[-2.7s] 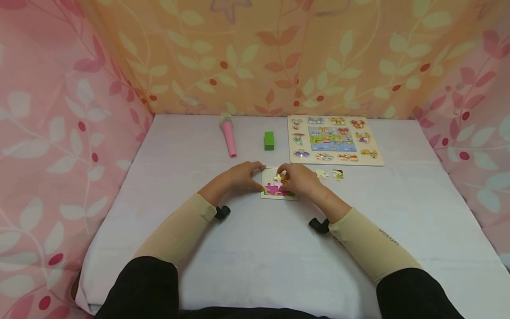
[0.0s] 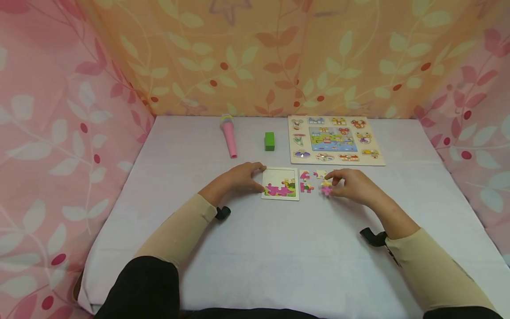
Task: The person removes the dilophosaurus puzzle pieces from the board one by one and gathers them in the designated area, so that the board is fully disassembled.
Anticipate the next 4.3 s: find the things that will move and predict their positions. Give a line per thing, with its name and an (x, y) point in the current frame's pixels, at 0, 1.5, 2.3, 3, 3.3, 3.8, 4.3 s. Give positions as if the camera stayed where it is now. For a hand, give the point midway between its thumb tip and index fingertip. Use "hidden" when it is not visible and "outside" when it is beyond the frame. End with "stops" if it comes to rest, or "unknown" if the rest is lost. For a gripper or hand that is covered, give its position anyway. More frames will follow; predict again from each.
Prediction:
yellow and green puzzle piece: (288, 183) (288, 183) (289, 183) (289, 182) (289, 182) (291, 179) (309, 169)
right hand: (329, 187) (312, 181) (292, 185) (292, 185) (293, 184) (296, 178) (313, 171)

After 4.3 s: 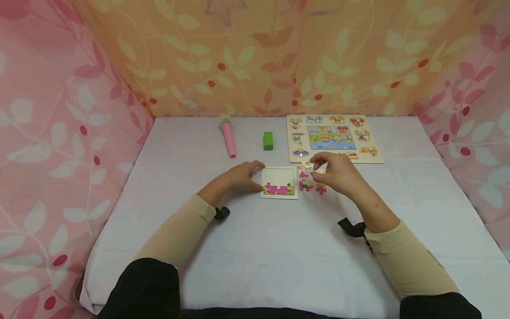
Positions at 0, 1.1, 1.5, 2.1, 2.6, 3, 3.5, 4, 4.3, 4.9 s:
yellow and green puzzle piece: (307, 167) (339, 179) (339, 186) stops
right hand: (312, 170) (345, 183) (344, 188) (346, 189) (340, 171) (321, 168) (291, 173) (272, 181) (267, 186) (267, 190)

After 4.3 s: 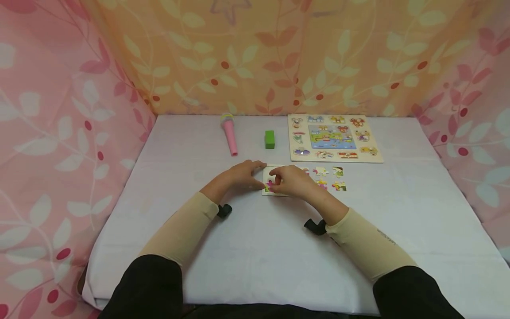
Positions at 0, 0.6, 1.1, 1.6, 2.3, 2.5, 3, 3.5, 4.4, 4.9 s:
pink corner puzzle piece with green edge: (270, 186) (271, 185) (271, 184) (275, 180) (301, 174) (308, 176) (312, 195) (306, 199) stops
right hand: (269, 183) (268, 187) (269, 186) (274, 181) (301, 177) (309, 180) (312, 197) (306, 202) (301, 183) (286, 183)

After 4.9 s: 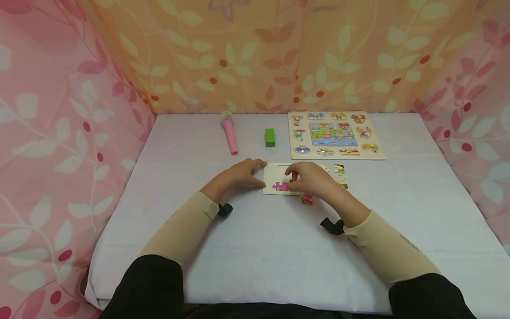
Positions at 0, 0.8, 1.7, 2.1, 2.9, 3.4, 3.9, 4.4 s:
mostly pink puzzle piece: (281, 186) (281, 185) (286, 184) (302, 182) (326, 187) (326, 197) stops
right hand: (287, 182) (283, 189) (289, 187) (304, 186) (331, 190) (332, 200) (329, 202) (328, 202)

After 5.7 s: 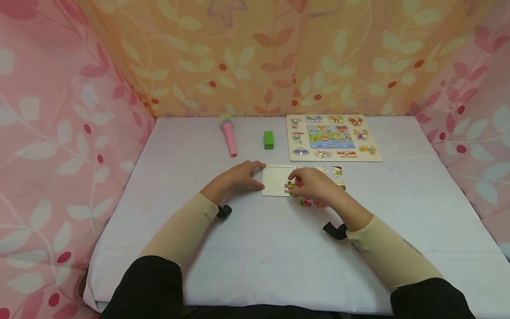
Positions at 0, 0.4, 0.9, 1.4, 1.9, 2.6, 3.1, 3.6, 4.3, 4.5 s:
green and pink corner puzzle piece: (289, 188) (290, 188) (290, 187) (288, 186) (291, 184) (313, 181) (331, 184) (340, 192) (341, 201) (341, 200)
right hand: (289, 188) (290, 190) (289, 190) (289, 189) (291, 185) (310, 182) (328, 185) (339, 196) (342, 203) (343, 203)

